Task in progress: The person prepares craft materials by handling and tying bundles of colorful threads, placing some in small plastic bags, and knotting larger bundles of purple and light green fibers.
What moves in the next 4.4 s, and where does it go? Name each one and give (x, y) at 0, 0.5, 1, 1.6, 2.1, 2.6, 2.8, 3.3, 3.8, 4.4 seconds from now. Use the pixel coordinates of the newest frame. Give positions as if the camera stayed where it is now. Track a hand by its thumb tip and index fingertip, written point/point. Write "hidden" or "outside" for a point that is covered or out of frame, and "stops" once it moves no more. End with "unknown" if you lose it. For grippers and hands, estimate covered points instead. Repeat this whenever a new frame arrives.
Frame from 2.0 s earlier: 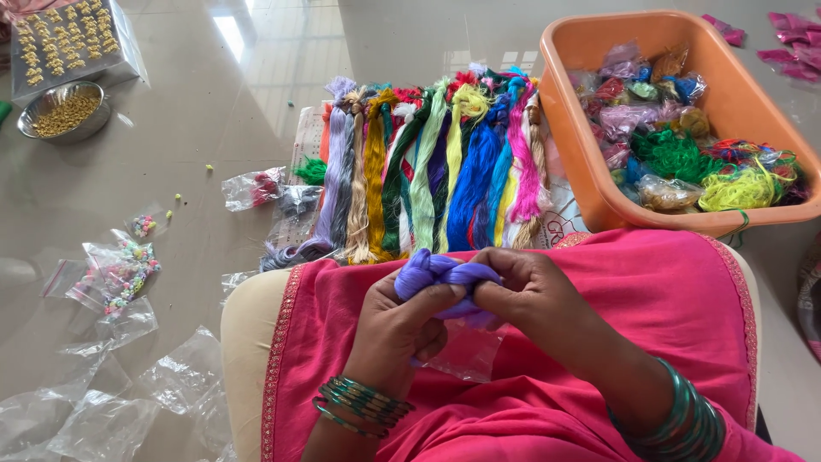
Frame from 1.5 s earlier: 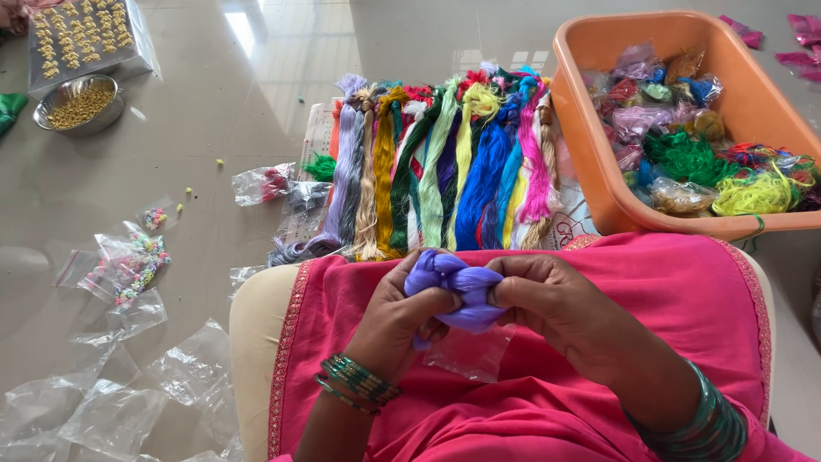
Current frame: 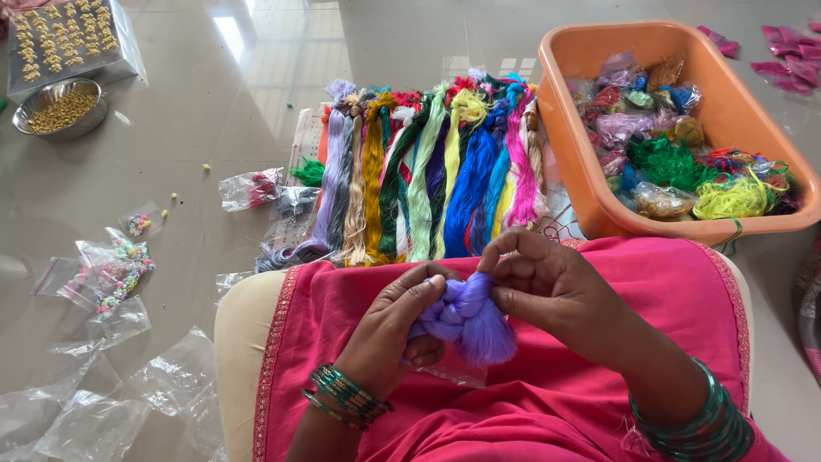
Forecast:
purple thread bundle: (467, 316) (444, 311) (452, 303) (456, 310) (452, 285) (462, 211) (457, 196) (518, 183) (521, 193) (474, 229)
small clear plastic bag: (455, 366) (455, 366) (455, 366) (455, 366) (455, 366) (455, 366) (455, 366) (463, 343) (436, 203) (450, 206)
left hand: (433, 280)/(453, 288) (451, 287)/(444, 286) (433, 271)/(432, 274) (444, 300)/(444, 282) (427, 269)/(453, 260) (457, 219)/(443, 186) (466, 226)/(440, 180) (446, 368)/(457, 344) (423, 219)/(413, 224) (426, 203)/(440, 209)
right hand: (495, 296)/(487, 268) (476, 289)/(456, 284) (478, 294)/(461, 274) (490, 302)/(463, 251) (500, 267)/(478, 255) (484, 189)/(467, 185) (464, 194)/(450, 188) (504, 178)/(505, 168) (534, 150)/(506, 178) (466, 199)/(455, 207)

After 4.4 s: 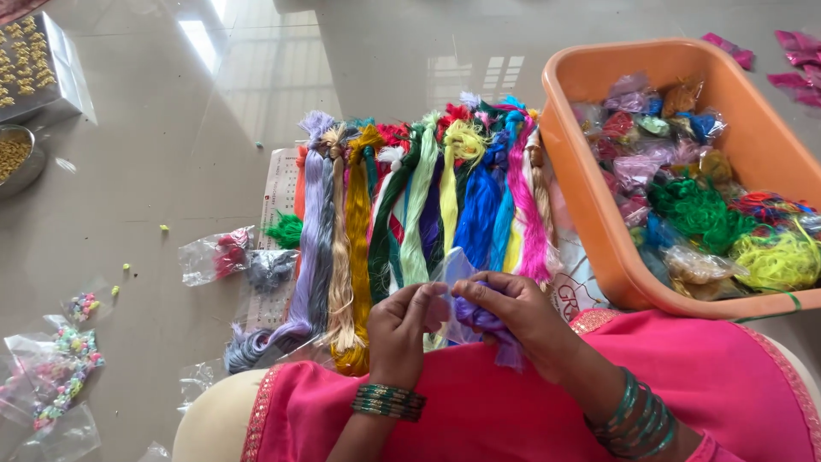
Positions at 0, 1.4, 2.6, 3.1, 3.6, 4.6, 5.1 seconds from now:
purple thread bundle: (485, 321) (482, 322) (462, 310) (461, 311) (454, 297) (25, 448) outside
small clear plastic bag: (453, 285) (427, 277) (436, 298) (449, 306) (449, 299) (31, 450) outside
left hand: (423, 286)/(440, 289) (428, 309)/(439, 287) (447, 324)/(438, 287) (445, 324)/(439, 287) (448, 327)/(450, 284) outside/(61, 425) outside/(164, 454)
right hand: (473, 283)/(459, 290) (471, 292)/(469, 291) (449, 329)/(453, 293) (455, 321)/(448, 297) (470, 340)/(450, 319) (514, 281)/(506, 260) (504, 301)/(497, 285)

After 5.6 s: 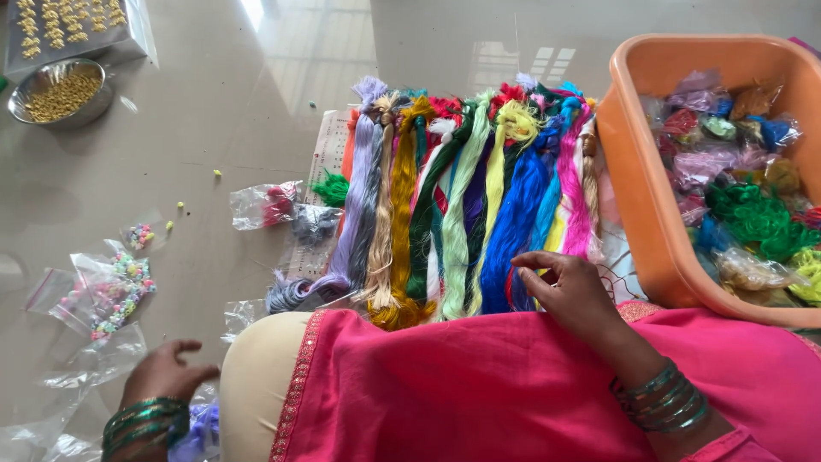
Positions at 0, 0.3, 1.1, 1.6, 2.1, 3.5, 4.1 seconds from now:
purple thread bundle: (199, 431) (211, 416) (318, 191) stops
small clear plastic bag: (199, 426) (210, 408) (316, 190) stops
small clear plastic bag: (184, 382) (184, 382) (184, 382) (183, 372) (189, 366) (498, 212) (498, 218)
left hand: (217, 370)/(196, 347) (203, 406)/(195, 395) (278, 214)/(292, 203) (230, 404)/(188, 380) (187, 374)/(182, 372) (448, 221)/(439, 208) (484, 240)/(477, 239)
right hand: (522, 274)/(516, 263) (517, 275)/(511, 263) (516, 279)/(508, 276) (511, 287)/(504, 280) (516, 282)/(509, 275) (528, 233)/(525, 218) (507, 249)/(512, 220)

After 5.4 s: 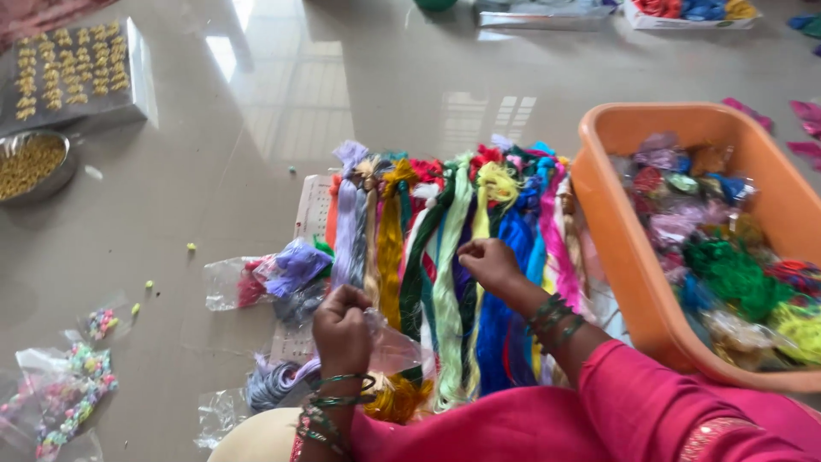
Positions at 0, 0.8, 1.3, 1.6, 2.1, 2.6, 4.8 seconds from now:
small clear plastic bag: (390, 346) (401, 362) (406, 367) (405, 367) (413, 329) outside outside
light green thread skein: (445, 276) (445, 275) (448, 274) (450, 282) (485, 285) hidden outside
left hand: (352, 314)/(365, 305) (370, 322)/(383, 318) (376, 328)/(388, 325) (375, 327)/(388, 323) (392, 312)/(400, 300) outside/(404, 405) (442, 323)/(373, 202)
right hand: (461, 258)/(460, 251) (465, 184)/(464, 175) (489, 158)/(481, 166) (526, 174)/(523, 182) (500, 157)/(493, 150) (606, 345)/(559, 325) (710, 55)/(681, 30)

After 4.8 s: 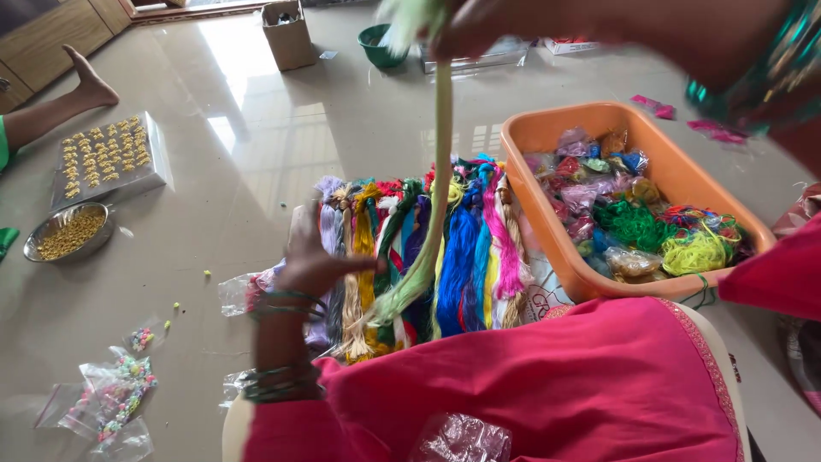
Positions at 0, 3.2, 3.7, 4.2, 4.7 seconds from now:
light green thread skein: (439, 199) (464, 171) (484, 218) (539, 358) (453, 311)
left hand: (380, 267)/(318, 188) (346, 310)/(350, 331) (295, 318)/(302, 335) (398, 295)/(400, 320) (368, 309)/(370, 334)

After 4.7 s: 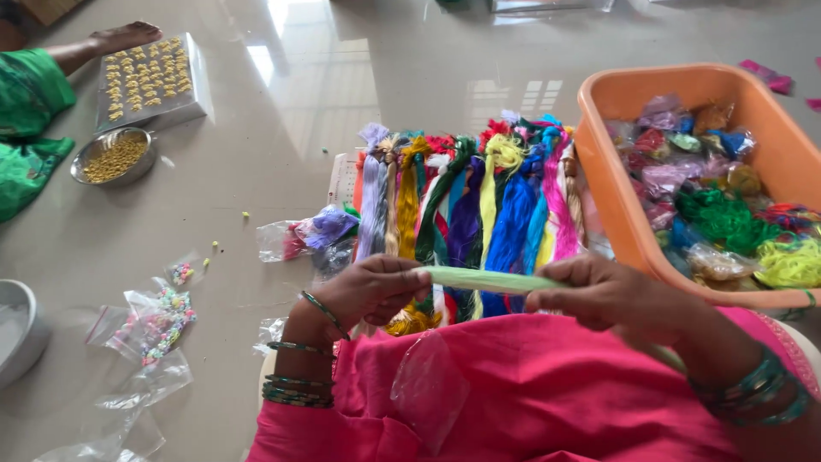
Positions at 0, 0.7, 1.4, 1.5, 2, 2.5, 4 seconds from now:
light green thread skein: (513, 282) (474, 321) (501, 312) (485, 334) (473, 319) (481, 310) (451, 296)
left hand: (422, 270)/(422, 296) (445, 257)/(474, 264) (459, 277)/(494, 294) (445, 274)/(487, 289) (455, 285)/(478, 307) (460, 298)/(477, 311) (462, 322)/(454, 324)
right hand: (534, 306)/(529, 316) (519, 366)/(507, 349) (496, 283)/(478, 242) (505, 279)/(494, 239) (493, 298)/(485, 281) (500, 305)/(502, 290) (471, 317)/(478, 298)

